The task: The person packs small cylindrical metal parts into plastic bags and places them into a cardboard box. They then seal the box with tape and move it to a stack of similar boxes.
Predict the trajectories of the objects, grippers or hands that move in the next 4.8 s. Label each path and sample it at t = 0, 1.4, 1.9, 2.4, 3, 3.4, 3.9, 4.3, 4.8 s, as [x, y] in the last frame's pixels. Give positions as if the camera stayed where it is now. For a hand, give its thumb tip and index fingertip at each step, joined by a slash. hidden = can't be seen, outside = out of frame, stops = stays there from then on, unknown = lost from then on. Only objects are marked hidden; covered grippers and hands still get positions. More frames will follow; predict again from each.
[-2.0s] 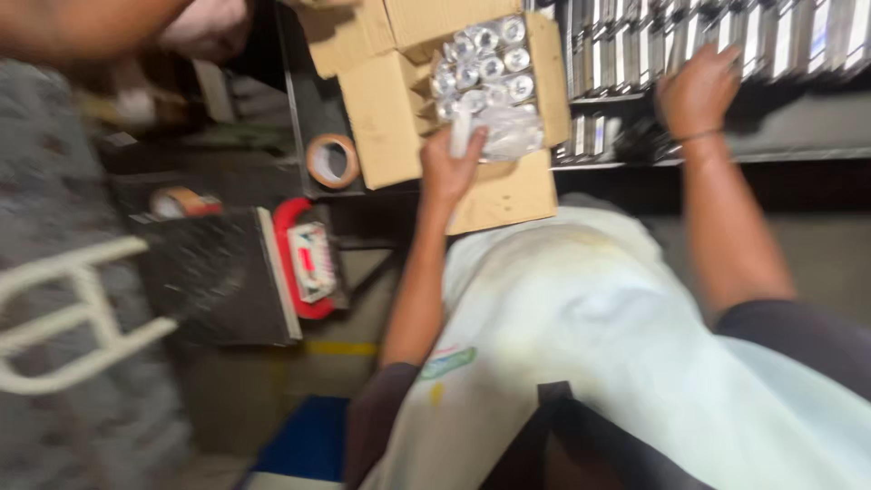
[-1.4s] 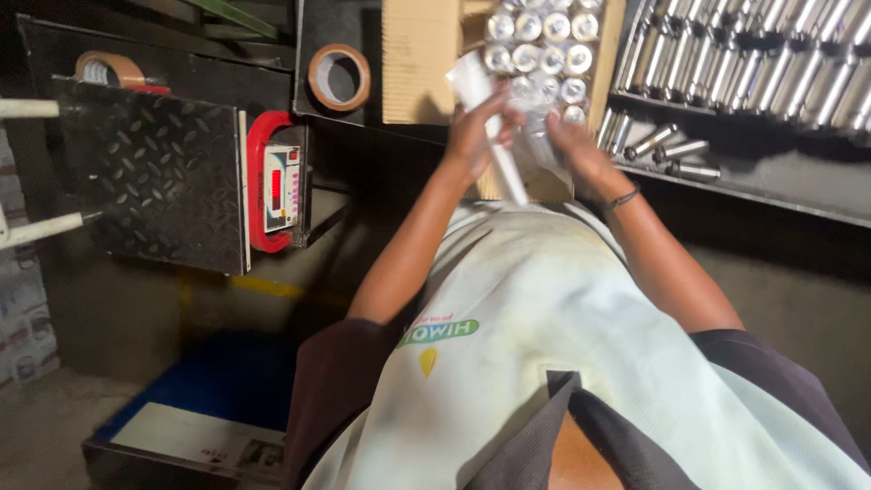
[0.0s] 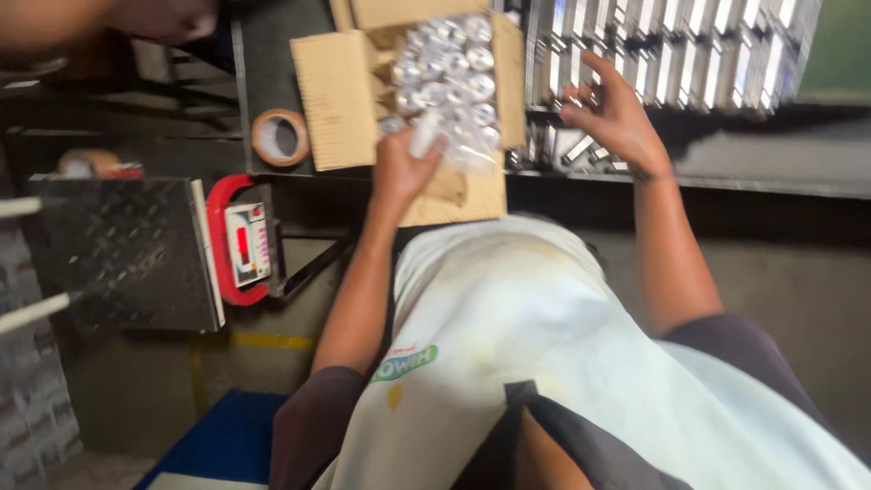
bundle of plastic bags: [425, 135] [423, 129] [437, 115] [399, 186] [425, 164] [472, 117] [452, 110] [392, 166] [384, 173]
steel cylinder: hidden [620, 74] [536, 116] [432, 117] hidden hidden hidden hidden hidden
steel cylinder: hidden hidden hidden hidden hidden hidden [546, 104] [432, 120] [413, 74]
left hand: [441, 135]/[431, 130] [447, 123]/[438, 126] [454, 113]/[445, 122] [391, 141]/[403, 156] [415, 133]/[423, 124] [491, 130]/[485, 112] [474, 108]/[458, 100] [379, 123]/[390, 126] [389, 145]/[397, 136]
right hand: [562, 111]/[580, 51] [580, 50]/[619, 14] [558, 107]/[544, 130] [431, 114]/[428, 106] [435, 138]/[440, 128] [512, 136]/[518, 90] [554, 102]/[541, 103] [424, 97]/[414, 96] [398, 71]/[398, 60]

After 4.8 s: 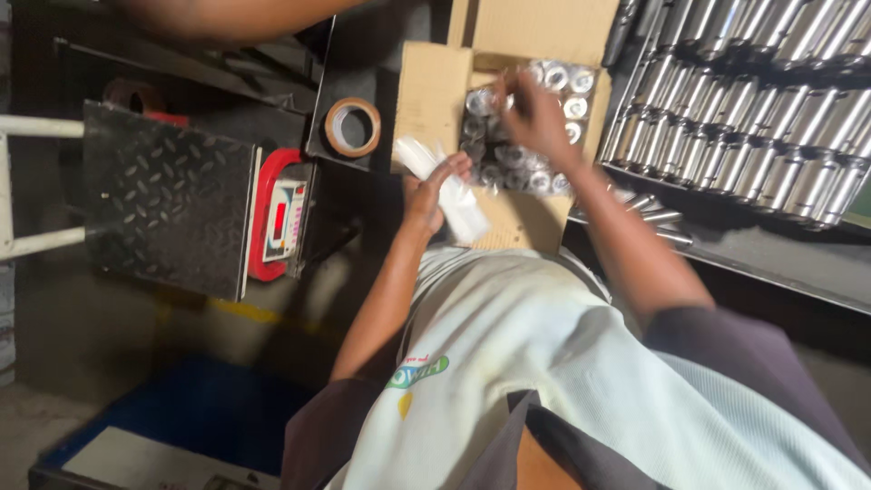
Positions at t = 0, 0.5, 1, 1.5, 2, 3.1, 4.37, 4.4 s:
bundle of plastic bags: [441, 188] [544, 174] [538, 138] [490, 172] [445, 192] [556, 156] [447, 212] [449, 208]
steel cylinder: hidden hidden [665, 121] [520, 139] [488, 72] stops
steel cylinder: hidden hidden hidden hidden hidden [831, 181] [523, 125] [517, 117]
left hand: [454, 163]/[462, 155] [577, 172]/[562, 172] [554, 146]/[533, 153] [513, 167]/[515, 141] [456, 159]/[456, 159] [564, 169]/[553, 160] [461, 184]/[465, 179] [463, 186]/[469, 178]
right hand: [490, 100]/[492, 89] [597, 183]/[597, 146] [677, 116]/[650, 131] [532, 161]/[537, 141] [488, 82]/[491, 51] [772, 191]/[828, 188] [496, 157]/[512, 139] [496, 151]/[514, 128]

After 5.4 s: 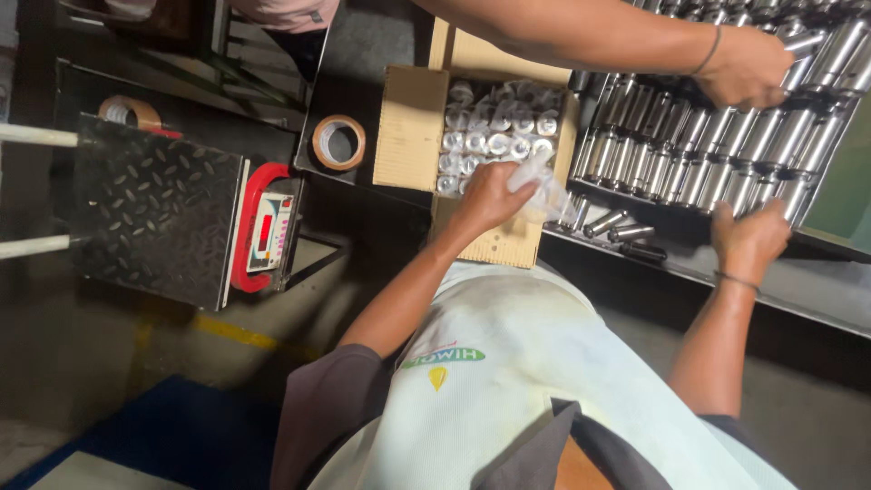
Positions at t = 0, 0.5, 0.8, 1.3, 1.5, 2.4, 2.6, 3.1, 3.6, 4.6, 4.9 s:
cardboard box: [499, 142] [499, 142] [499, 142] [499, 142] [499, 142] [471, 188] [464, 187] [470, 195] [472, 195] [473, 202] [469, 193]
bundle of plastic bags: [527, 170] [549, 175] [481, 191] [425, 211] [427, 226] [348, 207] [329, 202] [443, 210] [450, 202] [452, 209] [421, 221]
steel cylinder: [762, 197] [596, 196] [533, 219] [513, 84] hidden hidden hidden hidden hidden hidden hidden
left hand: [535, 182]/[519, 181] [562, 191]/[558, 176] [497, 169]/[502, 182] [436, 209]/[430, 210] [439, 230]/[430, 222] [419, 164]/[404, 140] [409, 152]/[399, 139] [461, 201]/[466, 176] [468, 198]/[476, 175] stops
right hand: [717, 208]/[768, 205] [618, 212]/[616, 203] [541, 196]/[529, 195] [498, 67]/[509, 55] [508, 86]/[517, 73] [522, 167]/[524, 142] [449, 235]/[478, 193] [666, 268]/[629, 254] [654, 253]/[614, 235] [574, 203]/[564, 211] [518, 223]/[539, 197]

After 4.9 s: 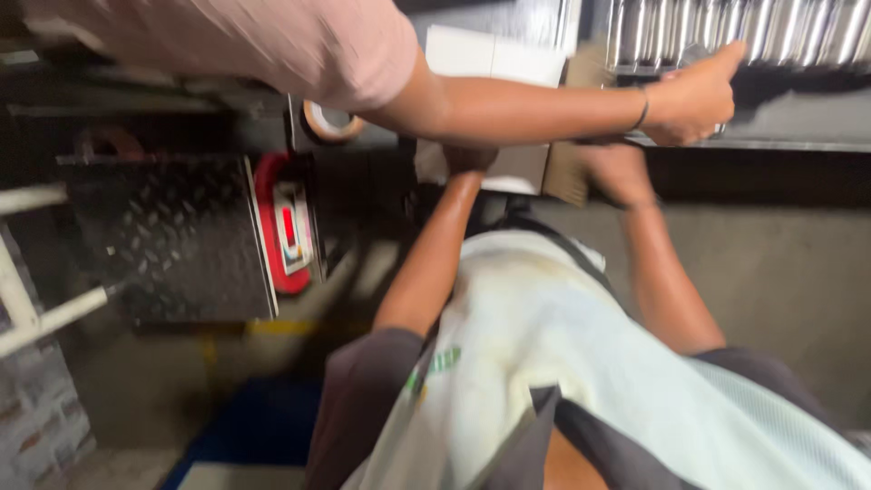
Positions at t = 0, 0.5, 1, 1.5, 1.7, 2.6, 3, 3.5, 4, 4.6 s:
brown packing tape roll: [333, 117] [333, 117] [334, 109] [449, 53] [505, 26] [512, 103] [491, 114] [495, 121] [492, 104] [416, 217]
bundle of plastic bags: [442, 161] [465, 166] [488, 140] [429, 169] [429, 164] [432, 168] [452, 170] [457, 166] [453, 162] [414, 239]
left hand: [491, 122]/[486, 90] [507, 157]/[501, 120] [494, 151]/[495, 108] [496, 145]/[489, 119] [495, 152]/[475, 107] [491, 145]/[497, 111] [510, 154]/[480, 145] [524, 152]/[476, 113] [517, 151]/[486, 122] [432, 212]/[418, 210]
right hand: [557, 129]/[573, 91] [485, 47]/[491, 35] [338, 148]/[323, 122] [470, 127]/[463, 98] [505, 74]/[507, 52] [508, 110]/[516, 86] [474, 49]/[471, 43] [488, 26]/[498, 18] [427, 43]/[445, 33] [426, 167]/[415, 100]

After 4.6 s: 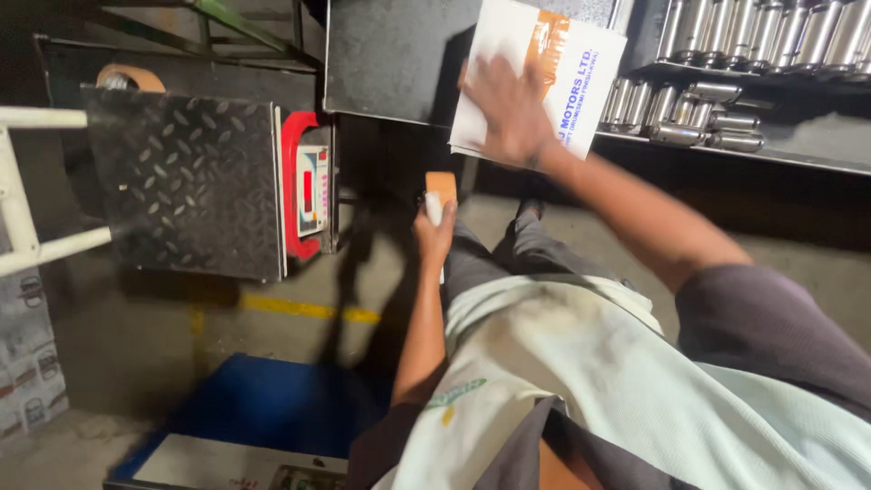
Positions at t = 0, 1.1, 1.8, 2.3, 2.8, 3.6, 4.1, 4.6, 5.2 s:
brown packing tape roll: [438, 195] [452, 187] [465, 181] [479, 185] [489, 207] [506, 195] [504, 184] [497, 169] [502, 187]
bundle of plastic bags: [434, 215] [450, 238] [466, 231] [477, 230] [472, 242] [497, 238] [489, 207] [465, 204] [442, 201]
left hand: [456, 190]/[441, 188] [491, 219]/[467, 202] [499, 211]/[482, 200] [493, 218]/[477, 199] [500, 239]/[480, 226] [511, 233]/[500, 206] [526, 204]/[502, 191] [530, 153]/[511, 162] [467, 186]/[458, 196]
right hand: [459, 139]/[459, 69] [503, 179]/[503, 178] [510, 180]/[517, 181] [512, 198]/[514, 192] [677, 118]/[702, 106] [524, 202]/[530, 177] [543, 4]/outside [478, 53]/[487, 21] [471, 169]/[480, 155]

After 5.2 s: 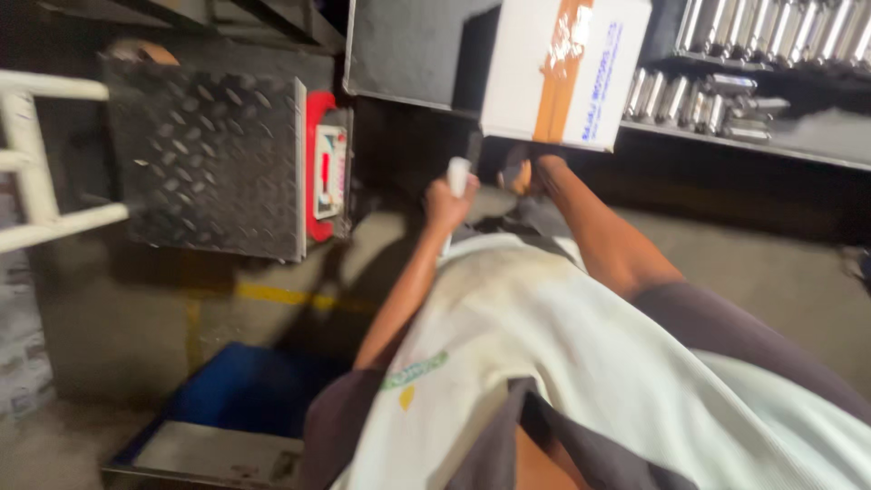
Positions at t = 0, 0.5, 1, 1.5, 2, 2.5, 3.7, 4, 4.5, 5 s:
cardboard box: [565, 71] [560, 54] [498, 107] [245, 178] [245, 178] [251, 142] outside outside outside outside
brown packing tape roll: [517, 174] [406, 53] [406, 53] [406, 53] [406, 53] [406, 53] hidden hidden hidden hidden
bundle of plastic bags: [456, 188] [477, 158] [436, 181] [251, 276] [242, 279] [194, 202] [780, 462] [852, 475] outside outside
left hand: [481, 173]/[472, 183] [477, 120]/[485, 118] [454, 188]/[455, 180] [249, 245]/[247, 239] [222, 248]/[221, 241] [216, 191]/[223, 183] [765, 485]/[765, 473] outside/[833, 467] outside outside
right hand: [486, 156]/[493, 143] [475, 60]/[471, 43] outside [407, 65]/[404, 50] [550, 112]/[549, 114] [267, 54]/[265, 58] outside outside outside outside

